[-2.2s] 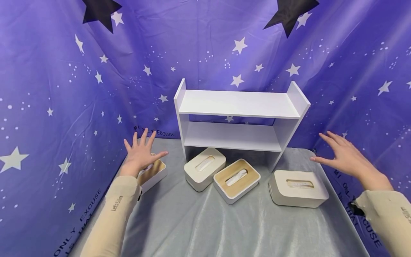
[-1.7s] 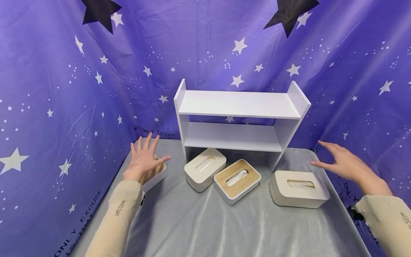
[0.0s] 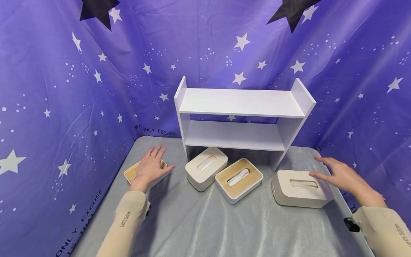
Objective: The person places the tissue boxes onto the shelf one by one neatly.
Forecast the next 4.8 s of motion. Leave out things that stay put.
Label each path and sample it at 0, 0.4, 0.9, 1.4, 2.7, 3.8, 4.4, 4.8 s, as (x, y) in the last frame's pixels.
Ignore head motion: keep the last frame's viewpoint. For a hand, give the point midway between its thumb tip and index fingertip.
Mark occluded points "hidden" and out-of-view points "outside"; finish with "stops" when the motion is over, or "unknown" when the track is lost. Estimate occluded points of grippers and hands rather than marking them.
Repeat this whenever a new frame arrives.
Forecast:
left hand: (172, 156) (174, 158) (181, 160) (194, 162) (224, 171) (250, 181) (265, 186) (273, 191)
right hand: (318, 166) (319, 170) (322, 176) (327, 180) (333, 189) (332, 192) stops

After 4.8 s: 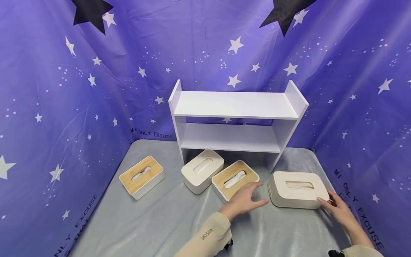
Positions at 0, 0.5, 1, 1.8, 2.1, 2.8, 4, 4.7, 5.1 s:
cream tissue box: (298, 189) (298, 189) (298, 190) (296, 190) (293, 188) (290, 184) (271, 170) (259, 161) (254, 155)
left hand: (269, 193) (278, 197) (284, 201) (281, 202) (278, 200) (275, 193) (249, 175) (237, 165) (231, 160)
right hand: (326, 194) (326, 195) (327, 194) (319, 199) (317, 197) (318, 193) (298, 177) (287, 168) (281, 161)

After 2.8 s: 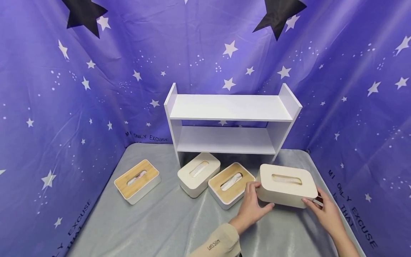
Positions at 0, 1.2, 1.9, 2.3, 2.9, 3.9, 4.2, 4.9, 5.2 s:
cream tissue box: (286, 185) (266, 172) (255, 162) (250, 157) (236, 146) (210, 139) (205, 137) (200, 135) (200, 134)
left hand: (271, 195) (245, 177) (233, 167) (228, 162) (215, 152) (191, 144) (188, 142) (186, 144) (184, 148)
right hand: (313, 194) (293, 178) (283, 169) (276, 162) (263, 150) (237, 143) (230, 142) (224, 144) (227, 149)

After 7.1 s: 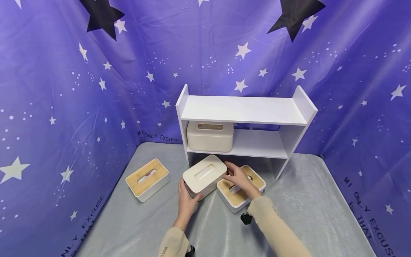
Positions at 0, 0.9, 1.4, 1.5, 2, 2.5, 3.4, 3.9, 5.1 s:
cream tissue box: (205, 177) (199, 175) (202, 176) (202, 177) (212, 179) (223, 178) (248, 166) (261, 157) (263, 148)
left hand: (195, 186) (185, 182) (187, 183) (188, 184) (197, 187) (207, 185) (228, 170) (241, 160) (245, 150)
right hand: (227, 169) (223, 169) (227, 171) (228, 172) (239, 177) (254, 179) (281, 172) (295, 165) (297, 155)

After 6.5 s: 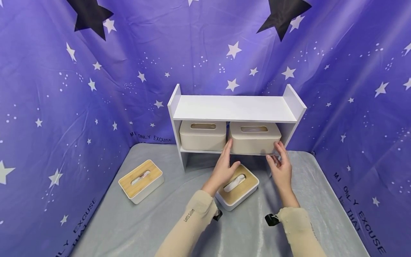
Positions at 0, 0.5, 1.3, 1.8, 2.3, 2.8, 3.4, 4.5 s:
white tissue box with wooden lid: (236, 186) (236, 186) (236, 186) (234, 186) (235, 188) (237, 186) (238, 174) (227, 121)
left hand: (239, 150) (235, 161) (224, 194) (223, 198) (223, 198) (221, 194) (217, 181) (199, 126)
right hand: (275, 150) (273, 162) (261, 179) (259, 182) (261, 186) (266, 186) (274, 177) (271, 126)

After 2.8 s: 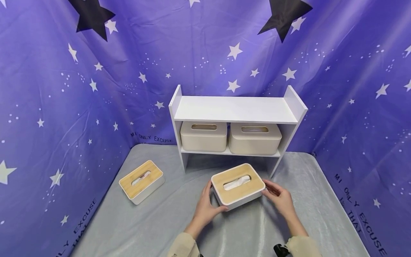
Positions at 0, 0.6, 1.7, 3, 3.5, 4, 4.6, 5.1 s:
white tissue box with wooden lid: (238, 186) (239, 174) (230, 121) (215, 104) (212, 102) stops
left hand: (222, 195) (218, 182) (201, 126) (191, 104) (188, 103) (191, 118) (185, 140) (164, 157)
right hand: (267, 187) (275, 178) (272, 127) (245, 106) (242, 105) (237, 121) (225, 137) (211, 148)

